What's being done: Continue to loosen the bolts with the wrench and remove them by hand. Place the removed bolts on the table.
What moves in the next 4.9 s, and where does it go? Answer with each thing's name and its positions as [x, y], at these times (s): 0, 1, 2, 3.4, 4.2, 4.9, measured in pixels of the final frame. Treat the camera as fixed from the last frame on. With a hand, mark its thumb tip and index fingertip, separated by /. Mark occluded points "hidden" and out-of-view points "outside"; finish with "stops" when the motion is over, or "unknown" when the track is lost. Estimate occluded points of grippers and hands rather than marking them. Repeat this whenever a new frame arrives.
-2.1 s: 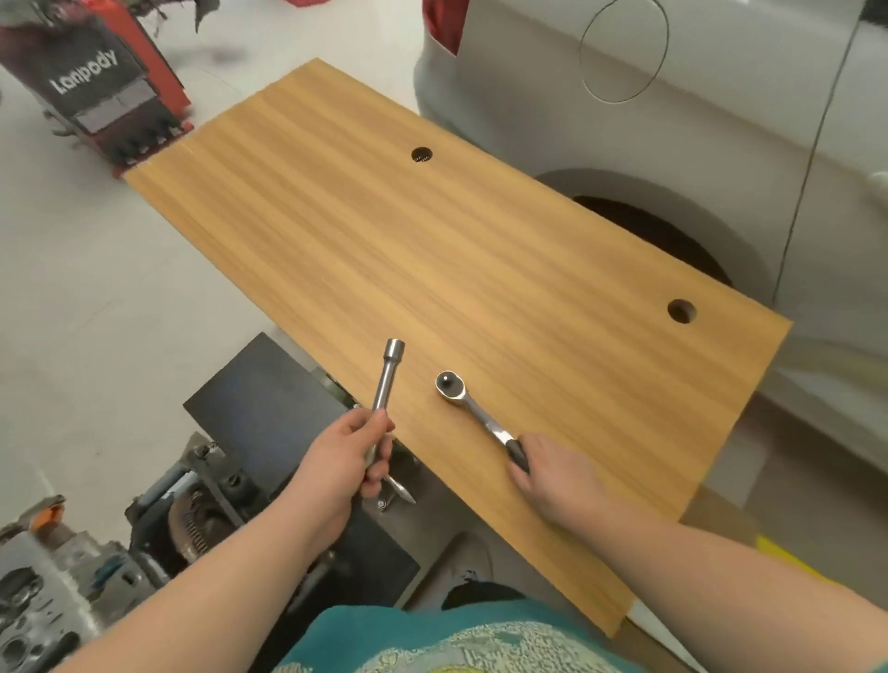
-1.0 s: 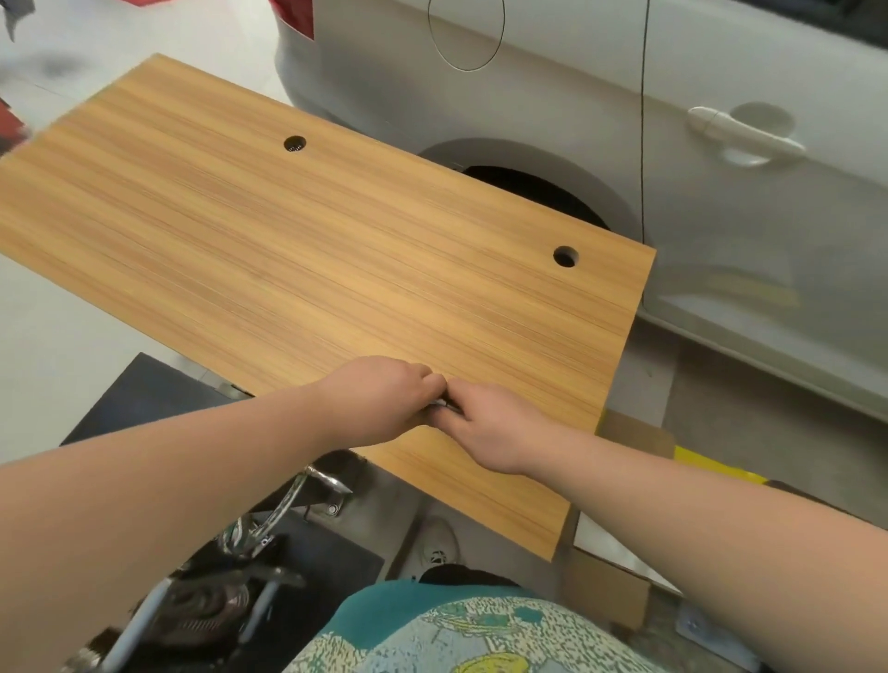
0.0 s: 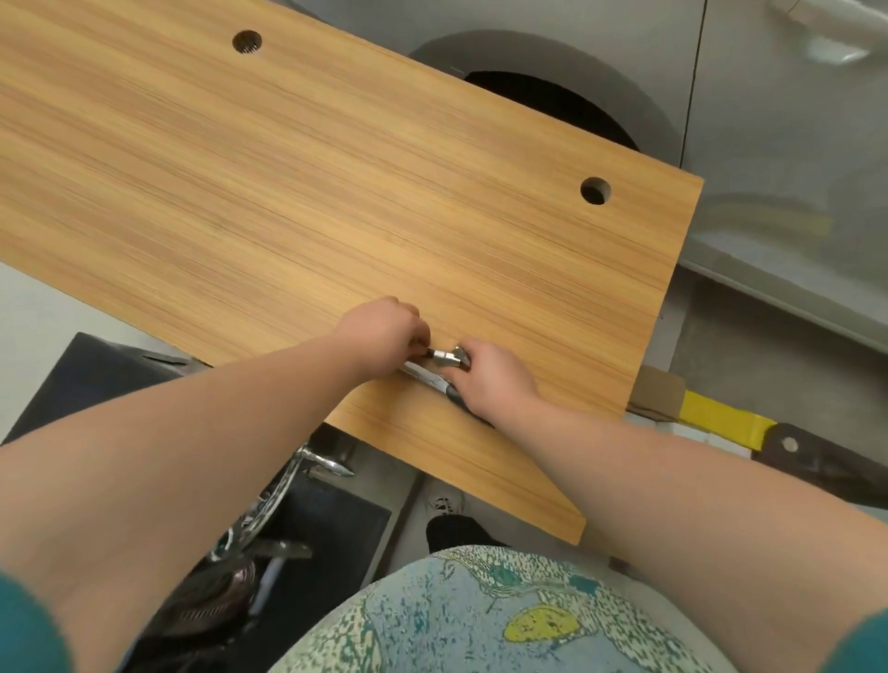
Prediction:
socket extension bar with bit: [447, 357] [437, 374] [206, 623] hidden hidden hidden
left hand: [425, 341]/[427, 338] [409, 356]/[411, 333] outside outside outside outside
right hand: [439, 368]/[458, 370] [448, 394]/[461, 368] outside outside outside outside

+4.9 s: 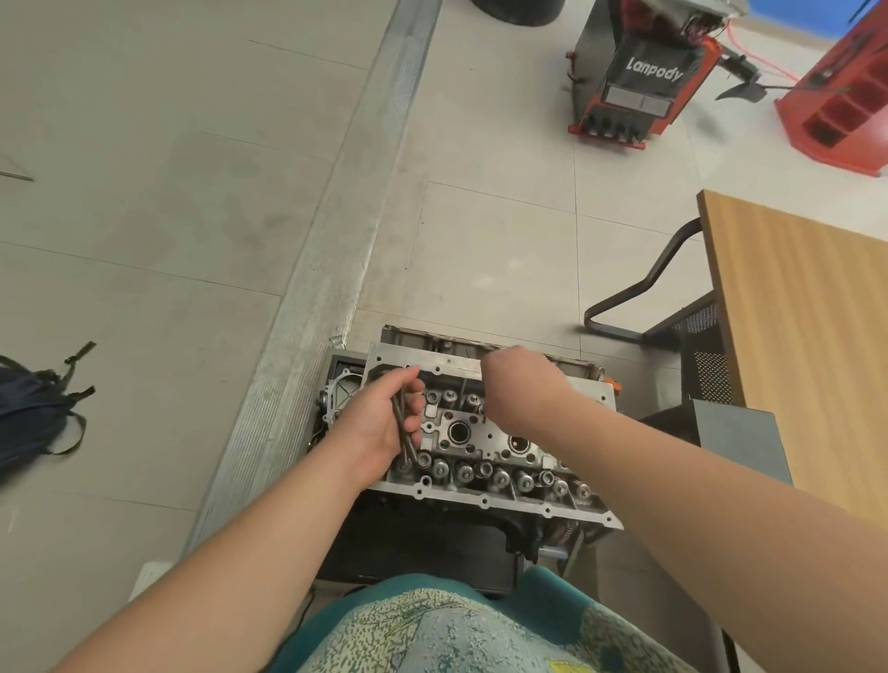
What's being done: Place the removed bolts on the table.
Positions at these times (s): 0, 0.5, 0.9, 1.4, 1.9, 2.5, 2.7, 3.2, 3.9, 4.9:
bunch of long dark bolts: [404, 422] [409, 410] [401, 401] [387, 408] [341, 425] [349, 412] [315, 438] [308, 438] [334, 446] [323, 438]
left hand: [418, 373]/[422, 389] [432, 369]/[435, 383] [395, 341]/[425, 382] [386, 324]/[417, 375] [346, 380]/[365, 387] [359, 355]/[377, 379] [346, 371]/[338, 395] [325, 415]/[331, 400] [304, 360]/[373, 393] [345, 406]/[360, 409]
right hand: [518, 394]/[509, 401] [489, 417]/[495, 407] [495, 403]/[498, 403] [418, 324]/[424, 356] [426, 390]/[441, 400] [358, 355]/[365, 351] [374, 366]/[365, 366] [373, 390]/[369, 394] [312, 398]/[310, 364] [334, 414]/[359, 427]

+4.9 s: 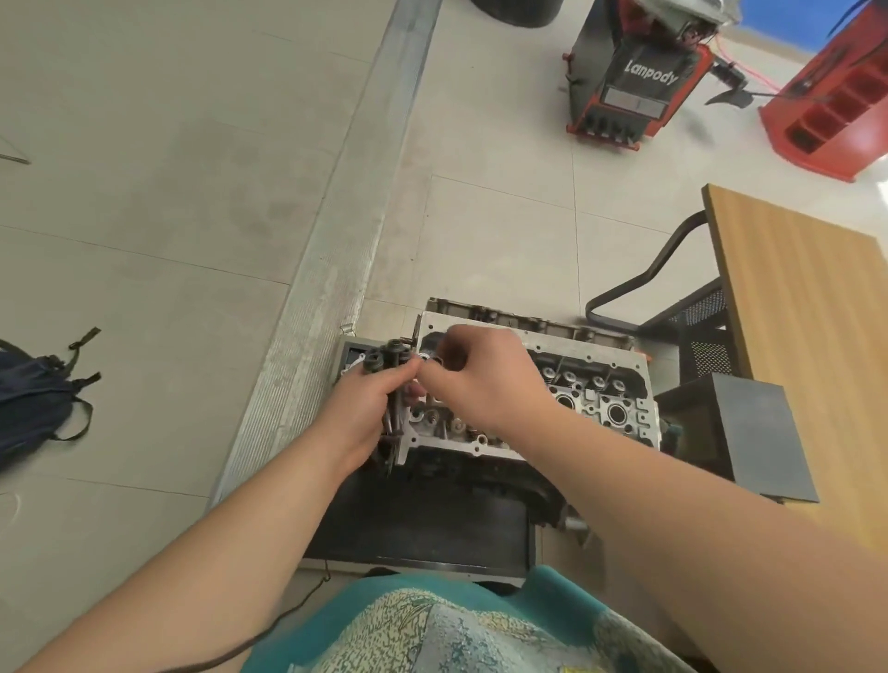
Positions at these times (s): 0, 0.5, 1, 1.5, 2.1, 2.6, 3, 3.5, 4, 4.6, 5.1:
bunch of long dark bolts: [394, 394] [431, 392] [440, 388] [433, 382] [488, 394] [465, 379] [485, 397] [488, 401] [543, 394] [532, 408] [528, 405]
left hand: [415, 363]/[427, 367] [429, 365]/[452, 363] [458, 372]/[467, 361] [448, 368]/[457, 355] [514, 353]/[522, 374] [481, 340]/[490, 354] [516, 373]/[518, 378] [518, 378]/[521, 387] [582, 384]/[587, 384] [565, 401]/[568, 387] [554, 399]/[561, 396]
right hand: [424, 362]/[444, 375] [487, 411]/[498, 420] [475, 417]/[500, 434] [479, 413]/[491, 423] [495, 347]/[496, 356] [565, 427]/[573, 428] [521, 425]/[546, 436] [538, 428]/[549, 432] [585, 344]/[576, 336] [578, 436]/[596, 440] [611, 434]/[614, 424]

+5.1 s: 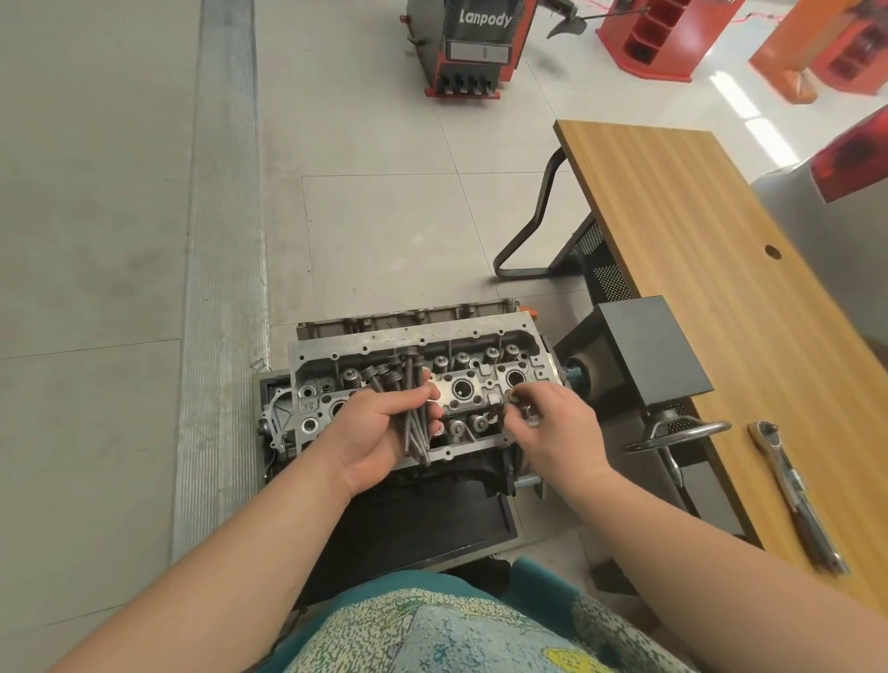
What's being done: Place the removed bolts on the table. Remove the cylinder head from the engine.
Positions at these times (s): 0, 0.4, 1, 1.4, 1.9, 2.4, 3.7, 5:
bunch of long dark bolts: [412, 412] [457, 379] [735, 429] outside [877, 475] [863, 479] [850, 488] outside
left hand: [434, 398]/[444, 390] [473, 368]/[488, 371] [671, 449]/[671, 437] [859, 517]/[835, 487] [817, 500]/[786, 479] [823, 501]/[822, 477] [812, 496]/[780, 477] [642, 499]/[639, 500]
right hand: [509, 405]/[511, 394] [559, 326]/[560, 317] [657, 411]/[629, 411] [864, 460]/[842, 459] [827, 486]/[828, 474] [808, 490]/[830, 465] [842, 493]/[838, 479] [749, 431]/[740, 414]

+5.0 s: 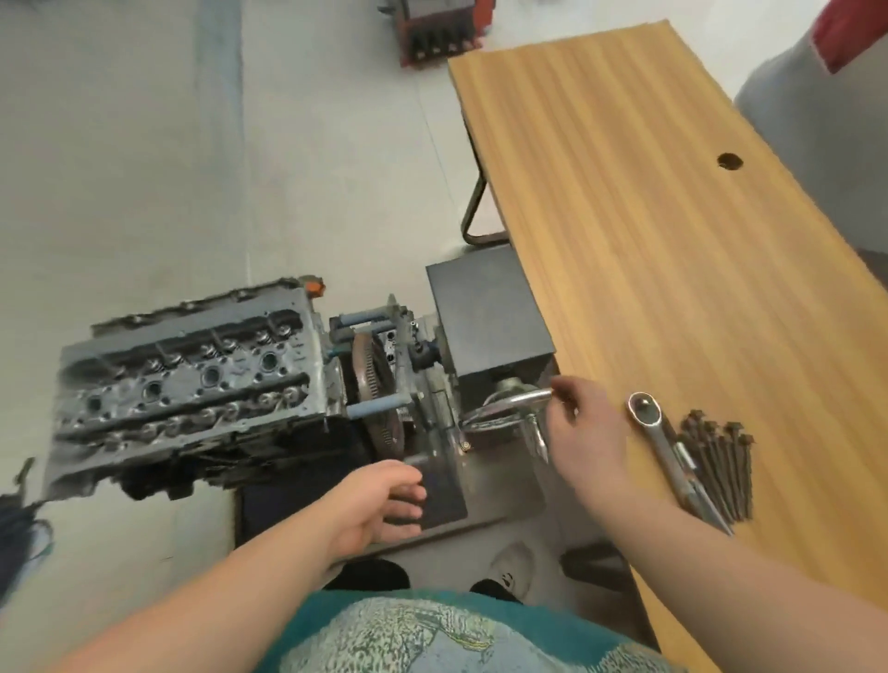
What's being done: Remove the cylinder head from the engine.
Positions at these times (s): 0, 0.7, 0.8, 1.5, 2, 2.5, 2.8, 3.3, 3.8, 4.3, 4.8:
aluminium cylinder head: [189, 382] [189, 382] [208, 378] [208, 383] [207, 382] [158, 448] [166, 558] [297, 633] [341, 535] [349, 508] [350, 502]
left hand: [419, 483]/[421, 483] [8, 448]/[14, 452] [12, 405]/[32, 416] [90, 366]/[106, 386] [92, 376]/[84, 389] outside outside [179, 623]/[192, 621] [252, 530]/[262, 524] [274, 504]/[282, 498] [278, 497]/[292, 488]
right hand: [552, 399]/[545, 379] [264, 342]/[335, 361] [271, 343]/[346, 362] [245, 340]/[329, 369] [245, 345]/[325, 376] [212, 414]/[294, 443] [205, 521]/[301, 525] [349, 608]/[408, 617] [372, 520]/[415, 520] [378, 497]/[410, 488] [378, 491]/[412, 487]

